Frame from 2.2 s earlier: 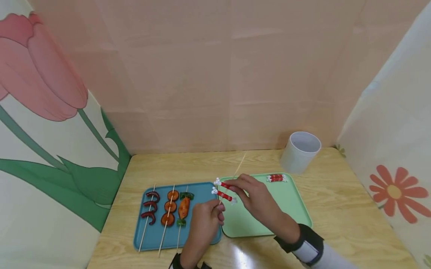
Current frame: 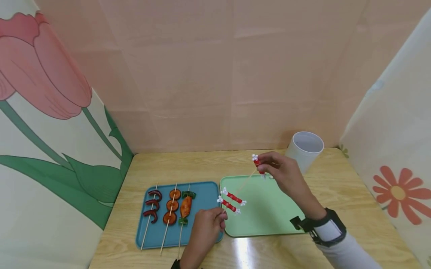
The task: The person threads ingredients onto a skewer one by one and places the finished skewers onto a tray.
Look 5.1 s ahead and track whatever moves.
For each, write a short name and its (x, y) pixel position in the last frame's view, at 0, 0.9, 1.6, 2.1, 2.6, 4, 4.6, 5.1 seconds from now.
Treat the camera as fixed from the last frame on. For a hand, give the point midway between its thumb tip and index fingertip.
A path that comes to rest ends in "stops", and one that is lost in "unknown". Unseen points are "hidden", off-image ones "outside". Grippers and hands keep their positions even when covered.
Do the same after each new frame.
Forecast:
wooden skewer with red and white pieces: (236, 194) (236, 194) (233, 194) (231, 192) (231, 193) (214, 188) (234, 195) (233, 194)
red and white toy meat piece: (234, 198) (233, 197) (232, 196) (230, 194) (230, 194) (212, 192) (229, 201) (228, 201)
red and white toy meat piece: (259, 165) (257, 165) (251, 168) (237, 180) (235, 185) (215, 185) (234, 194) (233, 194)
red and white toy meat piece: (279, 176) (279, 176) (279, 176) (279, 176) (279, 176) (278, 176) (253, 170) (252, 169)
left hand: (239, 216) (238, 216) (236, 215) (235, 214) (237, 214) (222, 213) (232, 221) (231, 220)
right hand: (269, 164) (268, 167) (262, 169) (247, 183) (247, 186) (286, 176) (264, 168) (262, 169)

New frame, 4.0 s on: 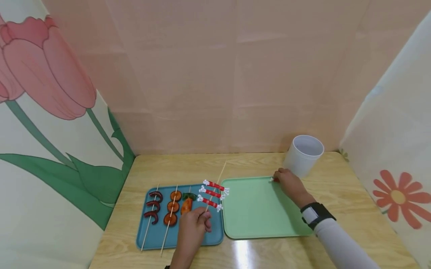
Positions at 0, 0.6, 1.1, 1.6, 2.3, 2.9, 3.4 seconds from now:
wooden skewer with red and white pieces: (214, 189) (234, 196) (233, 195) (233, 195) (232, 195) (230, 195) (203, 205)
red and white toy meat piece: (213, 194) (229, 202) (229, 202) (229, 201) (228, 201) (229, 199) (203, 207)
red and white toy meat piece: (216, 186) (234, 195) (233, 195) (234, 195) (233, 195) (233, 191) (204, 200)
red and white toy meat piece: (278, 179) (254, 172) (253, 171) (250, 169) (245, 173) (234, 186) (205, 196)
left hand: (222, 214) (233, 222) (232, 221) (232, 220) (232, 219) (234, 220) (219, 229)
right hand: (286, 179) (264, 170) (262, 170) (260, 171) (256, 175) (245, 186) (257, 183)

